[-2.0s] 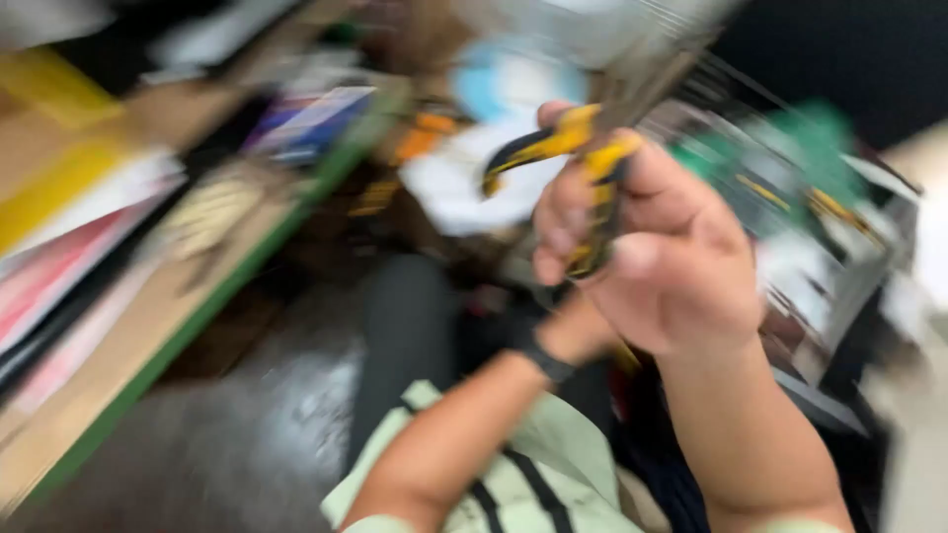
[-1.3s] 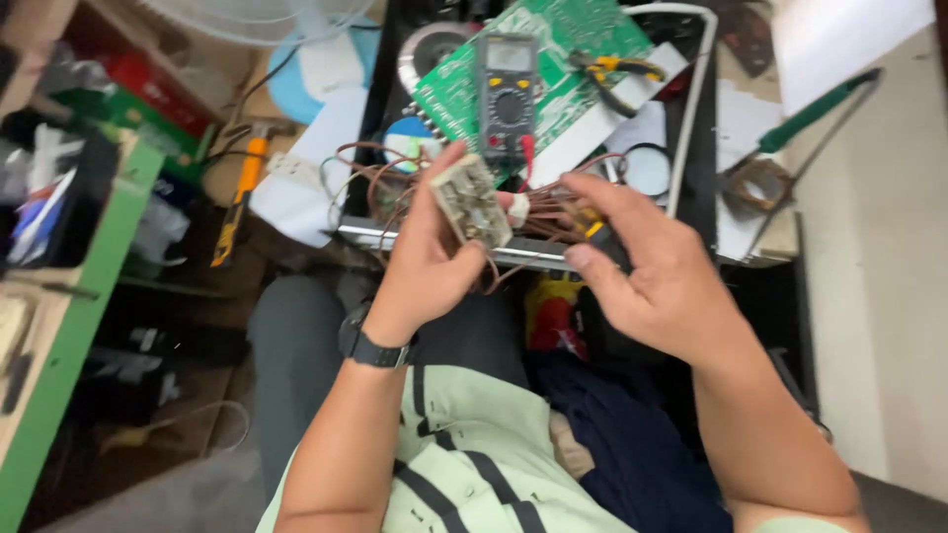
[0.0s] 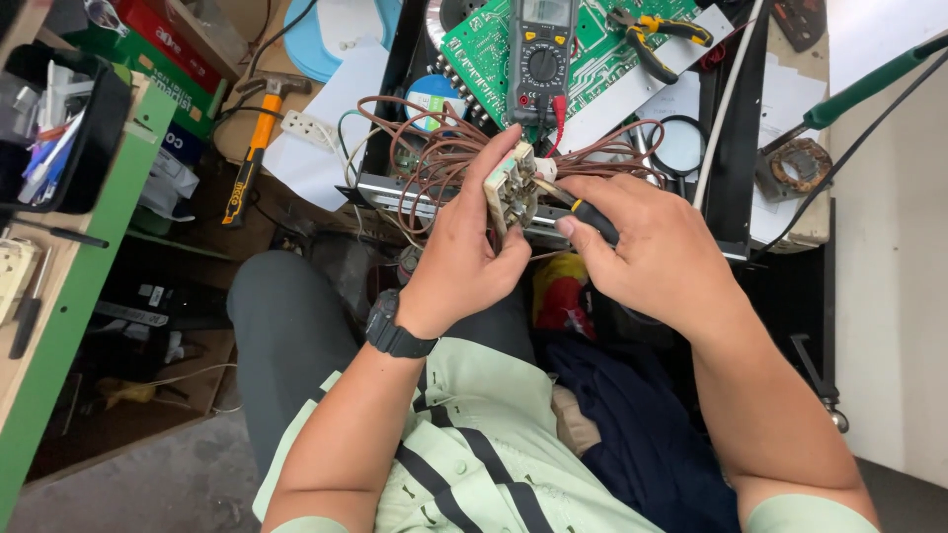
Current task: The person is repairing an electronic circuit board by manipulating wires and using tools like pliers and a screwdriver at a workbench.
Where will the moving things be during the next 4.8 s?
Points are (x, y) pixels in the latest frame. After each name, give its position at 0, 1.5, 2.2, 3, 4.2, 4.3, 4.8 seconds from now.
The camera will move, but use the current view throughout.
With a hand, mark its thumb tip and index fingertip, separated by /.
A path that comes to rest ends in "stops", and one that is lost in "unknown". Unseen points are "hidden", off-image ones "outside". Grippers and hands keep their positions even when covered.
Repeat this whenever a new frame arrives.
yellow and black needle-nose pliers: (581, 210) (581, 191) (567, 188) (584, 184) (583, 188) (582, 188) (574, 196)
opened beige socket block with short wires: (512, 190) (500, 190) (498, 201) (500, 175) (492, 169) (494, 171) (478, 166)
left hand: (517, 227)/(517, 132) (510, 230)/(507, 140) (495, 238)/(510, 157) (486, 211)/(509, 137) (476, 187)/(483, 146) (480, 190)/(485, 150) (470, 184)/(471, 149)
right hand: (569, 224)/(562, 185) (569, 204)/(567, 164) (562, 195)/(558, 161) (575, 191)/(572, 151) (573, 195)/(566, 156) (573, 194)/(568, 157) (569, 197)/(560, 162)

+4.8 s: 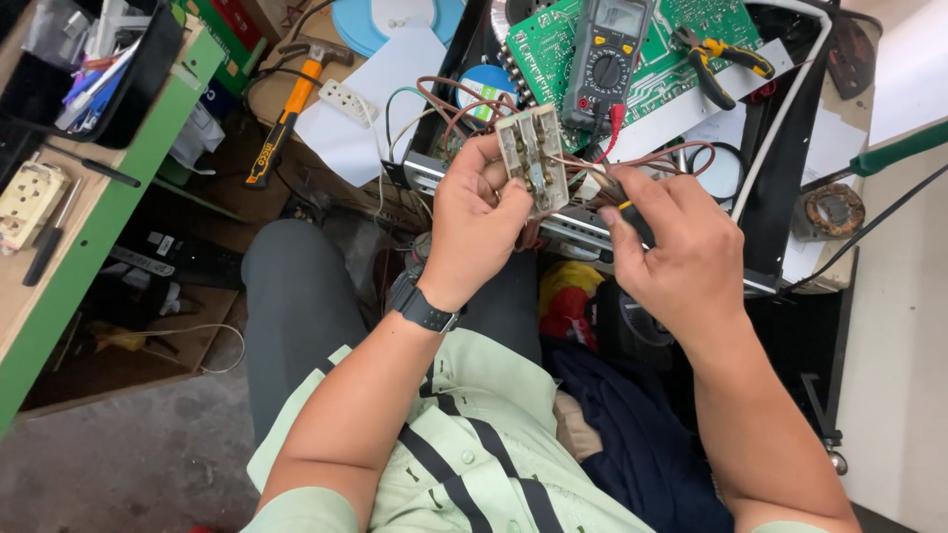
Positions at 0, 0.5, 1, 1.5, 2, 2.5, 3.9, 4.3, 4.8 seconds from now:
yellow and black needle-nose pliers: (624, 206) (624, 195) (703, 192) (665, 190) (649, 191) (640, 187) (619, 218) stops
opened beige socket block with short wires: (533, 161) (539, 160) (543, 161) (577, 191) (564, 186) (572, 176) (557, 148) (558, 153) (548, 146)
left hand: (522, 179)/(529, 144) (519, 176)/(532, 127) (522, 180)/(534, 134) (552, 208)/(570, 155) (545, 200)/(556, 149) (559, 213)/(562, 137) (562, 204)/(527, 126) (558, 206)/(538, 124) (551, 194)/(524, 111)
right hand: (617, 206)/(616, 170) (602, 202)/(595, 171) (645, 193)/(672, 159) (615, 185)/(627, 181) (602, 188)/(613, 181) (609, 183)/(608, 168) (576, 214)/(587, 211) (578, 213)/(585, 216) (583, 206)/(589, 202)

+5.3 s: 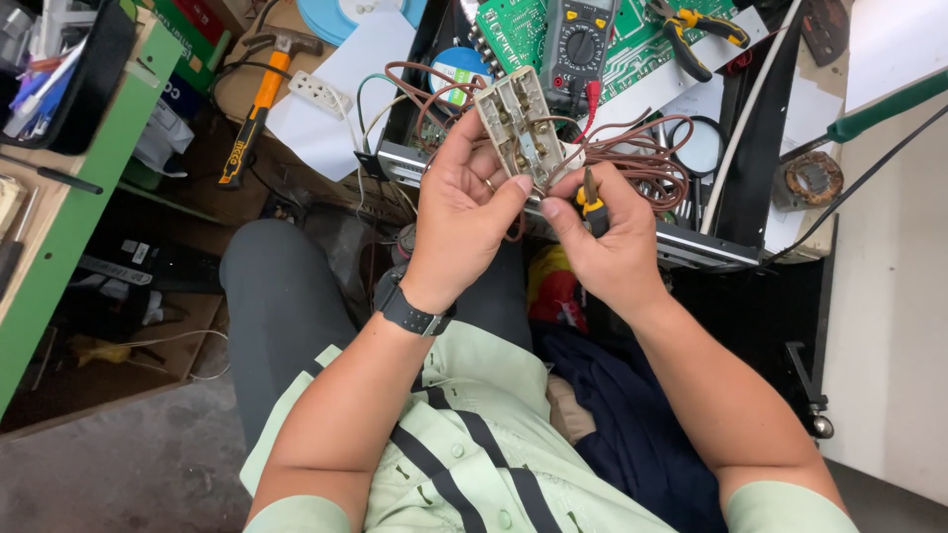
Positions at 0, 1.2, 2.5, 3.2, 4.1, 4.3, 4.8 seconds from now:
yellow and black needle-nose pliers: (591, 201) (592, 211) (601, 197) (613, 185) (598, 188) (595, 193) (659, 161)
opened beige socket block with short wires: (520, 130) (524, 139) (524, 154) (534, 134) (524, 125) (524, 128) (531, 131)
left hand: (526, 177)/(496, 95) (524, 180)/(505, 108) (524, 189)/(520, 117) (539, 194)/(517, 107) (538, 191)/(504, 96) (548, 186)/(509, 100) (547, 193)/(507, 96)
right hand: (546, 197)/(557, 191) (541, 207)/(556, 197) (555, 202)/(572, 195) (565, 190)/(583, 172) (550, 204)/(578, 178) (545, 206)/(575, 181) (604, 161)/(620, 136)

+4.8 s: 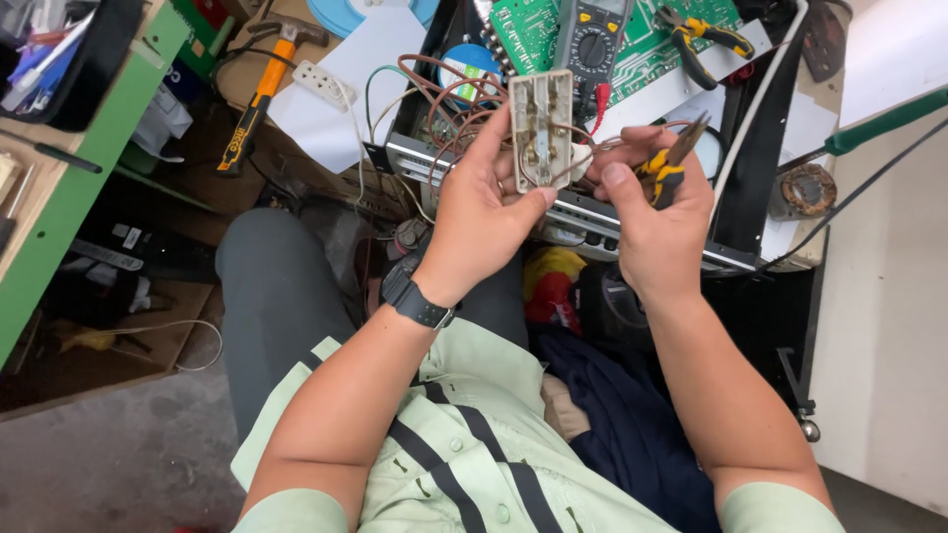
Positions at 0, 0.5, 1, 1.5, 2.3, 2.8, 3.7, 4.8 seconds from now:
yellow and black needle-nose pliers: (665, 164) (661, 173) (638, 182) (648, 180) (649, 194) (640, 199) (673, 193) (665, 211)
opened beige socket block with short wires: (541, 130) (572, 160) (576, 177) (566, 165) (566, 164) (564, 163) (553, 149) (565, 154)
left hand: (553, 192)/(518, 94) (565, 208)/(558, 113) (556, 223)/(563, 139) (554, 217)/(554, 129) (558, 219)/(550, 130) (563, 217)/(549, 132) (542, 206)/(540, 113) (558, 208)/(547, 119)
right hand: (612, 163)/(628, 139) (601, 164)/(627, 148) (607, 182)/(601, 175) (599, 192)/(606, 165) (614, 166)/(610, 151) (605, 175)/(610, 155) (599, 194)/(635, 174) (618, 173)/(637, 176)

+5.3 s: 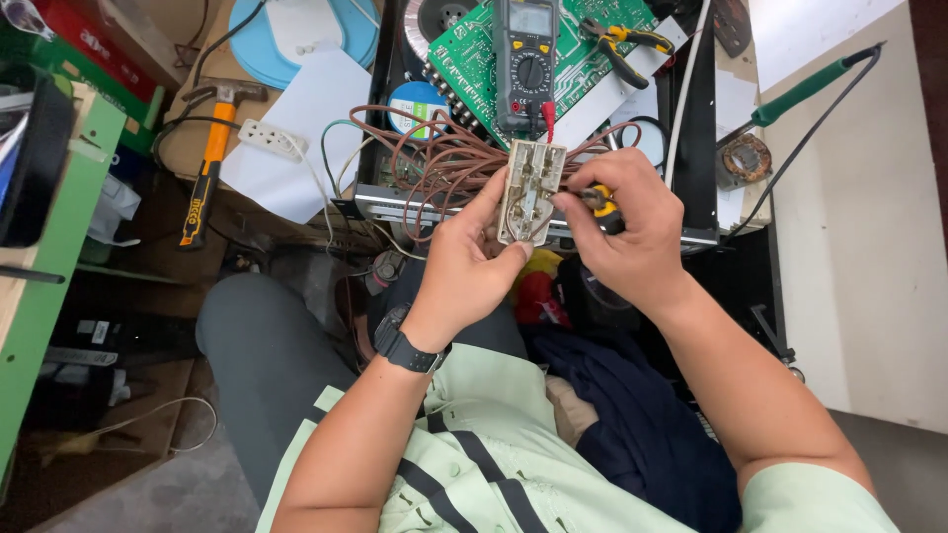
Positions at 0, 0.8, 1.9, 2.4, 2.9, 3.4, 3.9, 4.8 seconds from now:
yellow and black needle-nose pliers: (600, 203) (605, 202) (607, 201) (602, 221) (588, 224) (606, 199) (594, 202) (625, 150)
opened beige socket block with short wires: (530, 192) (525, 194) (523, 175) (532, 182) (530, 180) (511, 173) (518, 176) (504, 171)
left hand: (526, 238)/(509, 159) (518, 223)/(508, 151) (528, 215)/(486, 143) (538, 218)/(511, 158) (534, 214)/(511, 157) (524, 211)/(479, 142) (527, 211)/(486, 147) (516, 206)/(463, 143)
right hand: (560, 191)/(572, 181) (561, 201)/(568, 186) (575, 187)/(574, 172) (563, 192)/(563, 190) (557, 198)/(553, 201) (561, 198)/(565, 189) (548, 212)/(567, 211) (613, 139)/(592, 146)

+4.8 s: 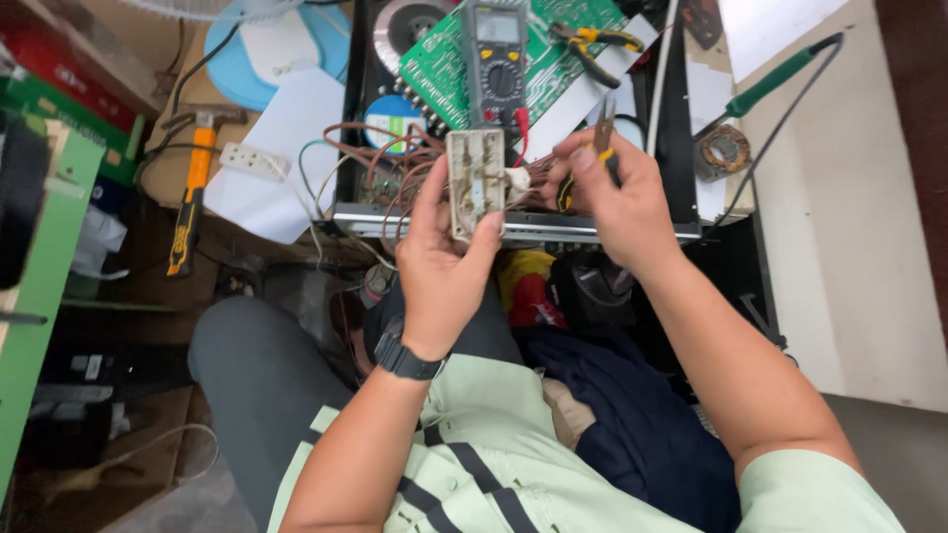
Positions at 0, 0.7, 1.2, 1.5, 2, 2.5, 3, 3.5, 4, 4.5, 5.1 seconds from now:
yellow and black needle-nose pliers: (595, 154) (574, 82) (569, 105) (561, 197) (593, 180) (567, 184) (560, 171) (547, 185) (534, 195) (535, 196) (539, 216)
opened beige socket block with short wires: (477, 184) (467, 179) (456, 173) (456, 171) (467, 176) (467, 175) (474, 183) (478, 184) (479, 190) (468, 188) (468, 189)
left hand: (492, 218)/(434, 159) (483, 214)/(424, 154) (473, 202)/(411, 152) (477, 197)/(418, 153) (484, 208)/(435, 152) (485, 206)/(436, 150) (487, 213)/(441, 141) (488, 221)/(475, 159) (495, 225)/(490, 168) (485, 222)/(476, 167) (486, 224)/(431, 171)
right hand: (583, 144)/(564, 151) (558, 99)/(557, 70) (546, 126)/(553, 91) (545, 203)/(542, 177) (576, 191)/(566, 154) (563, 187)/(561, 166) (543, 183)/(543, 164) (541, 191)/(541, 170) (523, 198)/(527, 180) (530, 198)/(531, 175) (539, 225)/(540, 199)

